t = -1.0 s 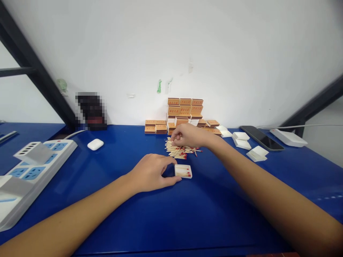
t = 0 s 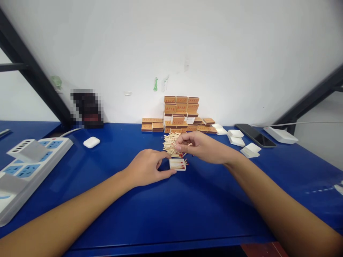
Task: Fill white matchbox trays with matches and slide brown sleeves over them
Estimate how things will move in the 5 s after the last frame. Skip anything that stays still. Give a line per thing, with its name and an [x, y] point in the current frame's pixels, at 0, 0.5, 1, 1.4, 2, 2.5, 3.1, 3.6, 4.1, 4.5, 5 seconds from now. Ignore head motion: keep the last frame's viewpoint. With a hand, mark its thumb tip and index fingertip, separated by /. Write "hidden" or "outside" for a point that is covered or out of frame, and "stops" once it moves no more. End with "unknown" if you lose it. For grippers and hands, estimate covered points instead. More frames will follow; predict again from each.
white matchbox tray: [177, 165] [177, 164] [177, 165] [177, 166] [177, 165] [178, 166] [177, 164] [174, 155] [174, 159] [177, 163] [177, 165]
small bunch of matches: [178, 151] [178, 161] [176, 164] [177, 164] hidden hidden hidden hidden hidden hidden hidden
red-tipped match: hidden [194, 170] [194, 170] [194, 170] [194, 170] [194, 170] [194, 170] [194, 170] [194, 170] [194, 170] [188, 163]
red-tipped match: hidden hidden hidden hidden hidden hidden [188, 165] [182, 163] [185, 155] [178, 159] hidden
left hand: [175, 172]/[170, 165] [175, 171]/[172, 161] [174, 171]/[171, 164] [175, 172]/[172, 163] [175, 173]/[172, 164] [174, 173]/[172, 164] [172, 170]/[170, 160] [170, 161]/[167, 153] [171, 164]/[167, 156] [173, 169]/[170, 161] [173, 171]/[170, 163]
right hand: [174, 148]/[179, 153] [176, 160]/[181, 164] [174, 166]/[177, 168] [177, 165]/[179, 166] [179, 167]/[181, 169] [181, 166]/[183, 168] [191, 165]/[189, 166] [186, 162]/[189, 163] [186, 155]/[191, 158] [183, 158]/[185, 162] [190, 164]/[192, 167]

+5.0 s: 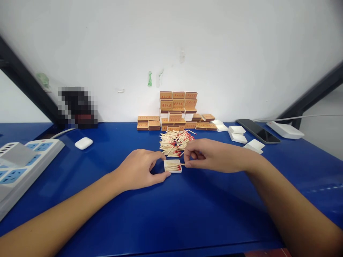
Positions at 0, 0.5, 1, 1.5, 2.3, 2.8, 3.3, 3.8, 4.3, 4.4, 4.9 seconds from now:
white matchbox tray: [173, 166] [172, 167] [173, 167] [174, 172] [175, 174] [175, 174] [175, 174] [175, 174] [175, 175] [176, 174] [175, 178]
red-tipped match: [183, 165] [175, 166] hidden hidden hidden hidden hidden hidden hidden hidden hidden
small bunch of matches: hidden hidden hidden [173, 154] [173, 159] [174, 159] [175, 159] [178, 159] [177, 159] [177, 158] [177, 162]
left hand: [168, 173]/[165, 164] [168, 173]/[165, 164] [168, 174]/[164, 167] [168, 180]/[166, 170] [169, 182]/[167, 172] [169, 182]/[167, 172] [170, 182]/[167, 172] [170, 181]/[167, 172] [170, 182]/[167, 172] [170, 182]/[167, 172] [169, 186]/[166, 177]
right hand: [186, 165]/[188, 168] [181, 165]/[181, 167] [174, 166]/[174, 168] [177, 156]/[178, 159] [176, 158]/[179, 158] [175, 159]/[177, 162] [178, 157]/[179, 157] [184, 156]/[186, 159] [183, 157]/[186, 159] [184, 159]/[187, 160] [180, 166]/[185, 168]

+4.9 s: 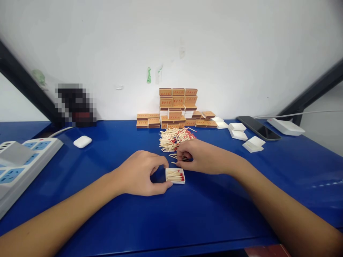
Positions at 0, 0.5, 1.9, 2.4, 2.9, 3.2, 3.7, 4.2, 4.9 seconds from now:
white matchbox tray: [175, 176] [175, 175] [175, 176] [175, 172] [174, 169] stops
small bunch of matches: [177, 160] [176, 158] [180, 156] [180, 156] [174, 166] [174, 167] [174, 168] hidden hidden
left hand: [170, 183]/[167, 174] [170, 183]/[166, 175] [170, 184]/[167, 175] [170, 181]/[167, 172] [170, 176]/[165, 168] stops
right hand: [181, 164]/[185, 165] [176, 158]/[177, 161] [182, 160]/[185, 158] [181, 156]/[187, 159] [180, 168]/[181, 168] [182, 165]/[181, 167] [177, 165]/[180, 168] [183, 165]/[183, 168] [175, 167]/[178, 168]

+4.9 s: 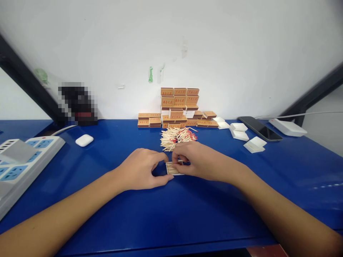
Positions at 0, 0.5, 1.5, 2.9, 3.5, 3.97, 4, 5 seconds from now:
right hand: [176, 166]/[179, 167] [181, 167]/[182, 166] [181, 162]/[184, 166] [186, 162]/[191, 166] [183, 163]/[186, 164] [186, 166]/[186, 166] [187, 166]/[186, 168] [181, 167]/[184, 168]

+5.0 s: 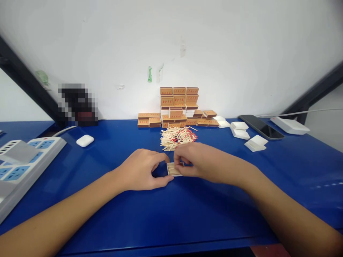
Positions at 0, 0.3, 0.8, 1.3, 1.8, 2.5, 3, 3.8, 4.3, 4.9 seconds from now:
red-tipped match: hidden [189, 152] [188, 150] [184, 148] [188, 179] [185, 171] [177, 167] hidden hidden hidden
right hand: [180, 166]/[183, 168] [189, 142]/[196, 147] [189, 150]/[189, 153] [185, 150]/[188, 153] [185, 150]/[194, 154] [191, 172]/[193, 176] [181, 165]/[183, 168] [194, 140]/[194, 142] [186, 145]/[187, 148] [189, 152]/[191, 152]

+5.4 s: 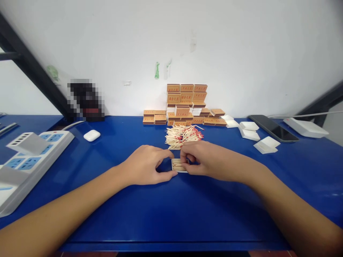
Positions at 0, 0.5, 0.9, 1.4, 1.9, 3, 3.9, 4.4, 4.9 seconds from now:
right hand: [187, 167]/[189, 167] [189, 165]/[192, 164] [187, 165]/[189, 166] [185, 161]/[190, 165] [190, 150]/[192, 156] [183, 159]/[185, 162] [181, 146]/[177, 144] [182, 143]/[181, 145] [183, 142]/[183, 144]

